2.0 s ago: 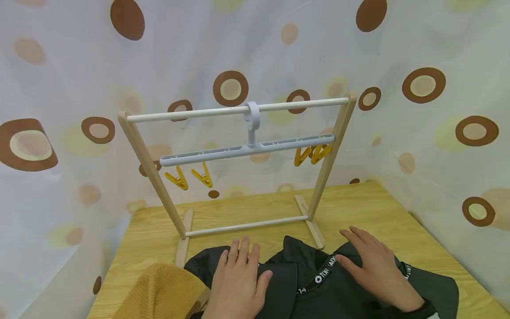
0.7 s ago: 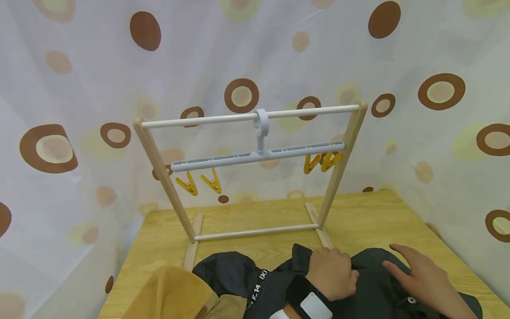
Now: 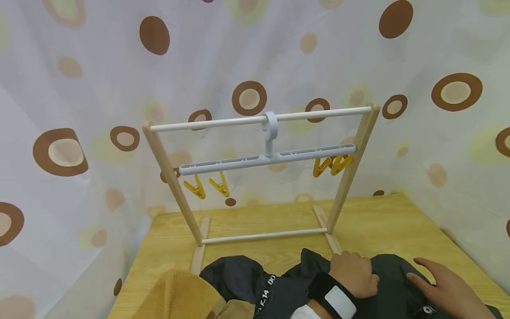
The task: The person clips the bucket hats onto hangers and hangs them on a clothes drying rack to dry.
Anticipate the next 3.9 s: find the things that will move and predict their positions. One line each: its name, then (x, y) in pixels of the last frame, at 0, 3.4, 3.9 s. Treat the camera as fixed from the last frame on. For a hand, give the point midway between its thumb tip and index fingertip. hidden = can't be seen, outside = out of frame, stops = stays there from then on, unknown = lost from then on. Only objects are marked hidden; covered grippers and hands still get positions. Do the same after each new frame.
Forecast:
black bucket hat with lettered band: (392, 288) hidden (419, 282)

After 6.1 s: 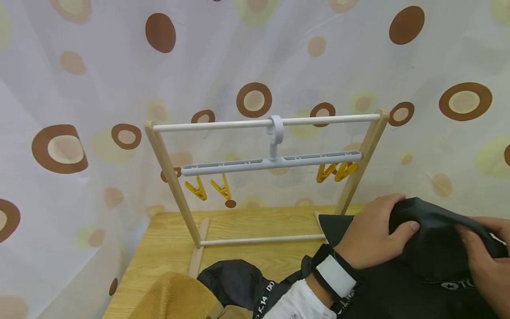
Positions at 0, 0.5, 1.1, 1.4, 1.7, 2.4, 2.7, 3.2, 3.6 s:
black bucket hat with lettered band: (430, 266) (392, 273) (366, 270) (359, 266) (348, 255) (309, 244) (309, 248) (303, 245) (301, 245)
left hand: (411, 206) (374, 208) (345, 212) (336, 205) (321, 197) (286, 184) (290, 191) (291, 194) (295, 198)
right hand: (457, 213) (411, 217) (376, 219) (367, 215) (374, 207) (366, 195) (353, 181) (340, 176) (338, 179)

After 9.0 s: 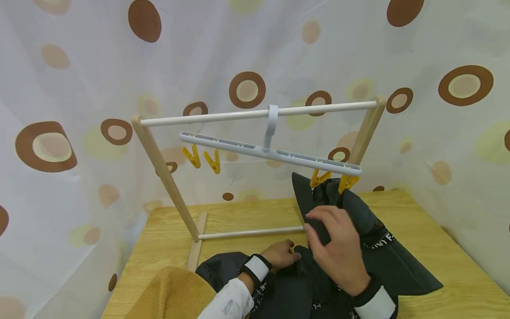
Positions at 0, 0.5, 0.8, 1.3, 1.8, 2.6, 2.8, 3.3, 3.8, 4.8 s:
black bucket hat with lettered band: (315, 288) (310, 289) (313, 289) (334, 291) (350, 295) (381, 296) (410, 305) outside outside hidden
left hand: (302, 245) (301, 249) (304, 248) (320, 248) (341, 250) (378, 252) (406, 256) (434, 268) (357, 277) (241, 253)
right hand: (311, 216) (303, 241) (308, 246) (327, 252) (345, 252) (387, 255) (418, 260) unknown

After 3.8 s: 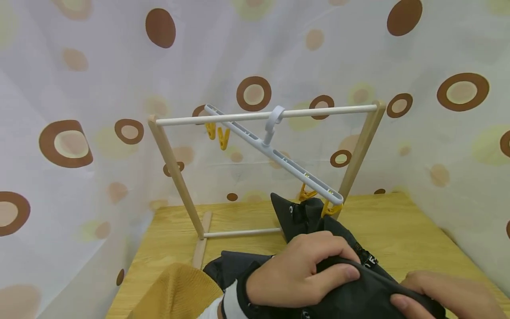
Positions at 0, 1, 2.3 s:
black bucket hat with lettered band: (351, 297) (260, 286) (257, 274)
left hand: (360, 265) (251, 244) (254, 229)

